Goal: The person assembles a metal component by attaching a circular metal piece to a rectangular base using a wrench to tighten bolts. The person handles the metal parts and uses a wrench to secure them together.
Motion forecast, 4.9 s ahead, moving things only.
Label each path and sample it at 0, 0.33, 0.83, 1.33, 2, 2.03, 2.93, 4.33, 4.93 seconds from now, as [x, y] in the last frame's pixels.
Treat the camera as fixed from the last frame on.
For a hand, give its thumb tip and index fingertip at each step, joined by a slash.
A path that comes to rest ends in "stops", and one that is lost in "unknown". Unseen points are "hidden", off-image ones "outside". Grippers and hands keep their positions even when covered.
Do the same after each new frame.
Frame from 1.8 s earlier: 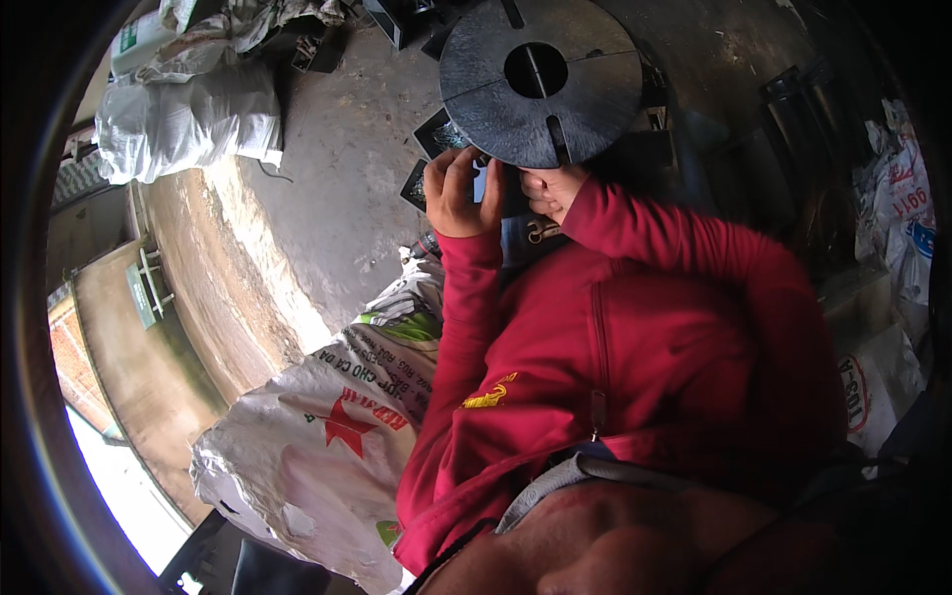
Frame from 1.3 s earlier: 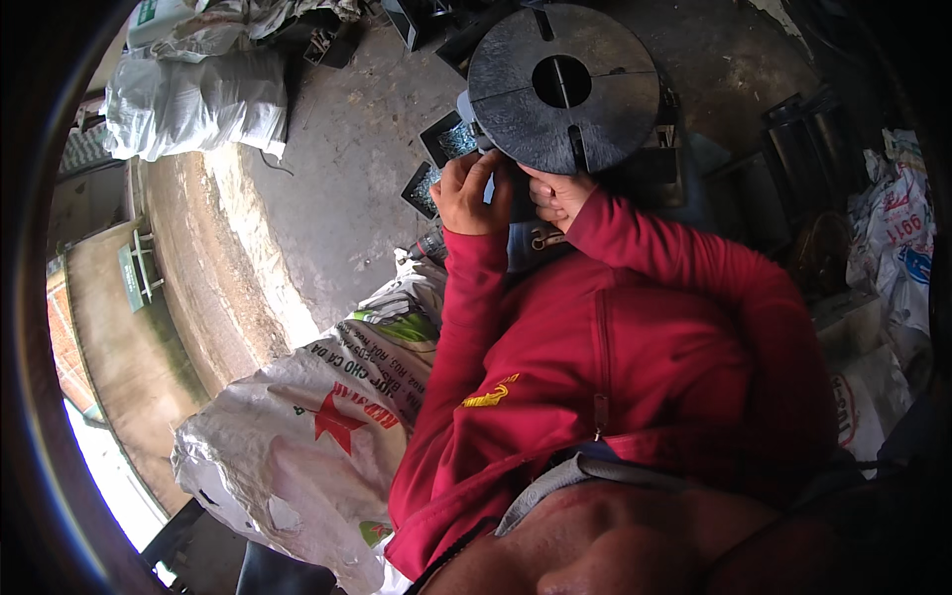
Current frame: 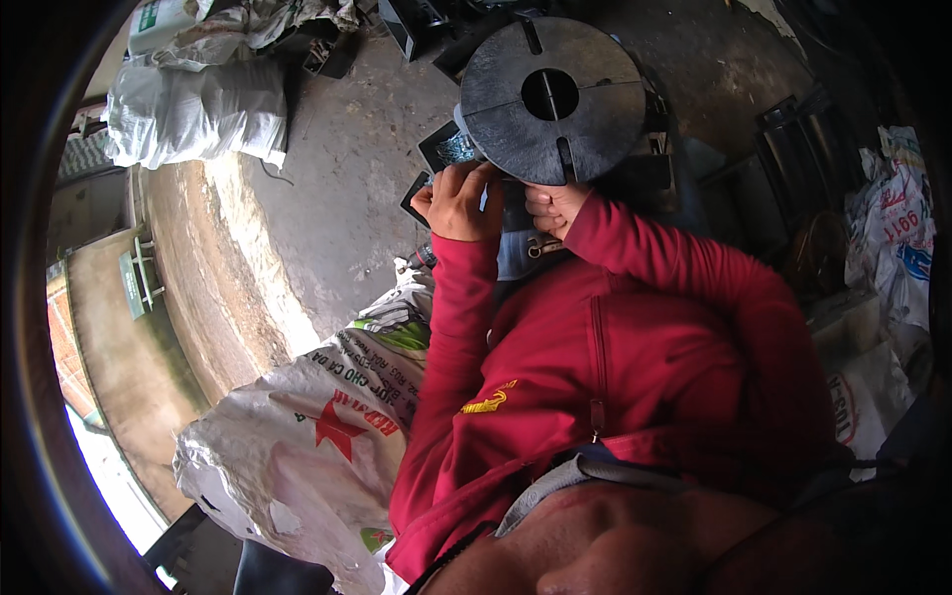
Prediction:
black metal assembly with slotted round disc: [553, 110] [550, 112] [553, 114] [557, 115] [573, 122] stops
silver combination wrench: [546, 245] [546, 245] [546, 245] [546, 245] [546, 245] [546, 245] hidden [507, 256] [545, 216]
left hand: [498, 181]/[486, 170] [500, 179]/[488, 169] [494, 175]/[485, 169] [498, 178]/[486, 169] [512, 190]/[480, 107] [512, 189]/[481, 107] [557, 251]/[555, 256] [505, 230]/[530, 236] [523, 184]/[560, 204]

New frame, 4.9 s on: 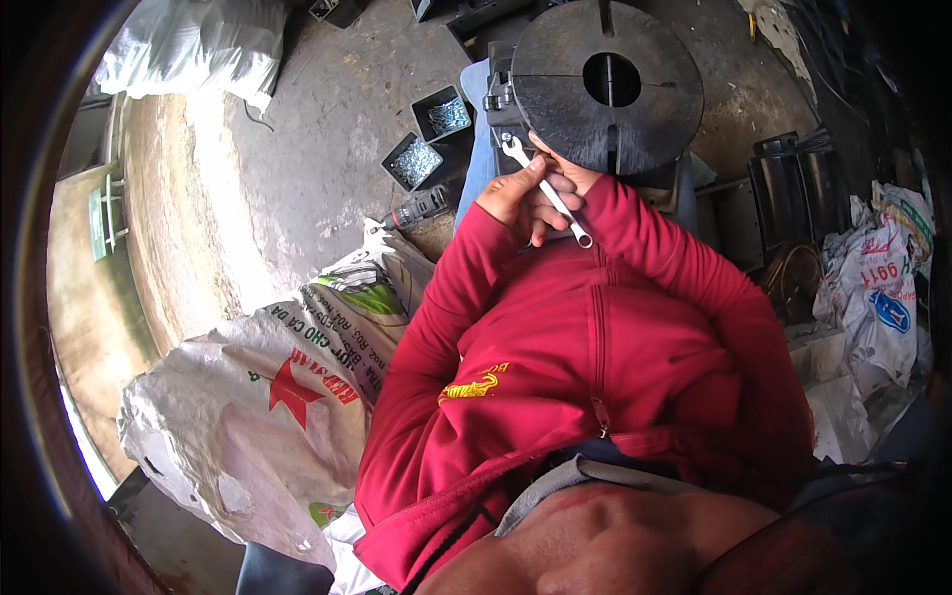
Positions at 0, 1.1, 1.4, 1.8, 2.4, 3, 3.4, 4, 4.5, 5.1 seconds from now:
black metal assembly with slotted round disc: [595, 101] [598, 106] [600, 107] [601, 108] [602, 111] [608, 114] [605, 111] [606, 113] [604, 116] [546, 109]
silver combination wrench: [547, 190] [531, 192] [493, 214] [541, 190] [487, 187] [547, 188] [496, 189] [546, 188] [494, 190] [551, 227]
left hand: [528, 155]/[561, 183] [527, 155]/[544, 184] [498, 175]/[508, 204] [525, 152]/[551, 178] [503, 146]/[505, 175] [520, 146]/[548, 162] [504, 142]/[513, 172] [516, 149]/[541, 165] [504, 146]/[510, 172] [463, 155]/[446, 91]
right hand: [535, 132]/[541, 166] [542, 145]/[539, 163] [541, 134]/[547, 153] [544, 141]/[534, 168] [544, 144]/[548, 157] [544, 138]/[542, 162] [550, 142]/[544, 149] [550, 152]/[527, 156] [549, 143]/[563, 158] [583, 230]/[570, 207]

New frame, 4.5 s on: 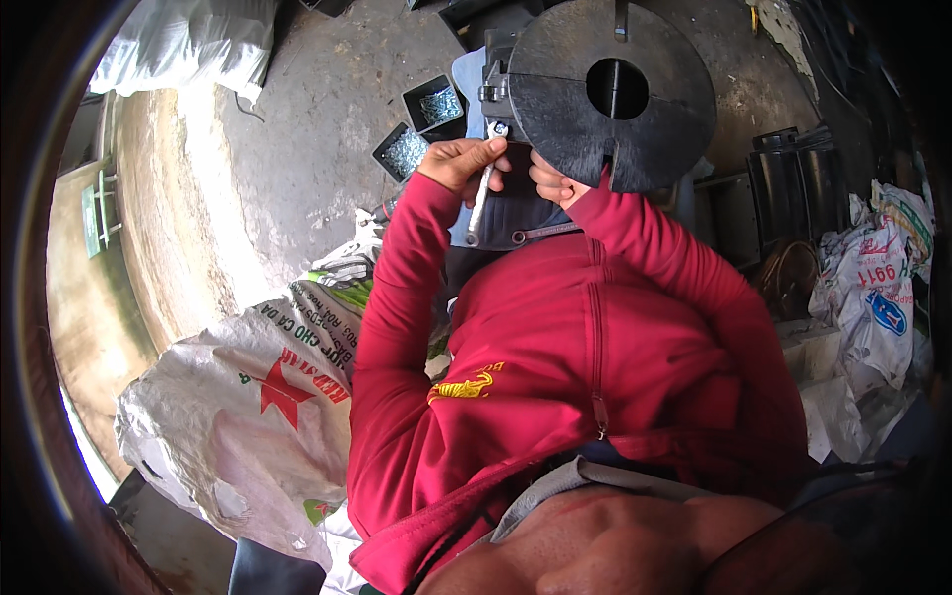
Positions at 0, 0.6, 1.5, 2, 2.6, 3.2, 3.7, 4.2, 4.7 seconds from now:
black metal assembly with slotted round disc: [601, 110] [544, 100] [551, 98] [569, 91] [538, 82] [607, 87] [599, 90] stops
silver combination wrench: [485, 183] [581, 224] stops
handful of silver bolts: hidden [623, 205] hidden hidden [668, 114] [702, 126] [674, 213] [644, 223] [642, 240]
left hand: [496, 139]/[502, 166] [453, 147]/[436, 81] [462, 138]/[459, 78] [483, 146]/[493, 81] [456, 135]/[457, 63] [430, 112]/[406, 77] [636, 220]/[660, 208] [619, 222]/[653, 204] [613, 184]/[616, 170]
right hand: [542, 136]/[557, 152] [576, 228]/[563, 203] [657, 162]/[653, 60] [660, 153]/[652, 67] [635, 143]/[630, 55] [662, 131]/[672, 62] [697, 174]/[660, 151] [666, 171]/[618, 157] [637, 187]/[611, 176]

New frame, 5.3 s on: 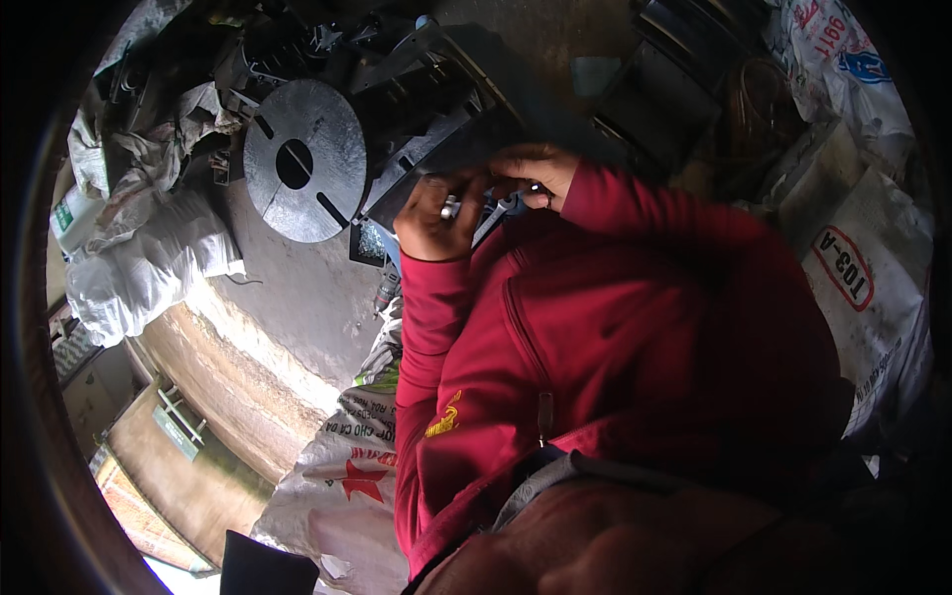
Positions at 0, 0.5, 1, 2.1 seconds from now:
left hand: [477, 187]/[467, 176] [478, 199]/[471, 189] [510, 222]/[510, 203] [501, 189]/[498, 175]
right hand: [495, 162]/[482, 171] [506, 139]/[468, 166] [514, 156]/[471, 160] [494, 153]/[465, 177]

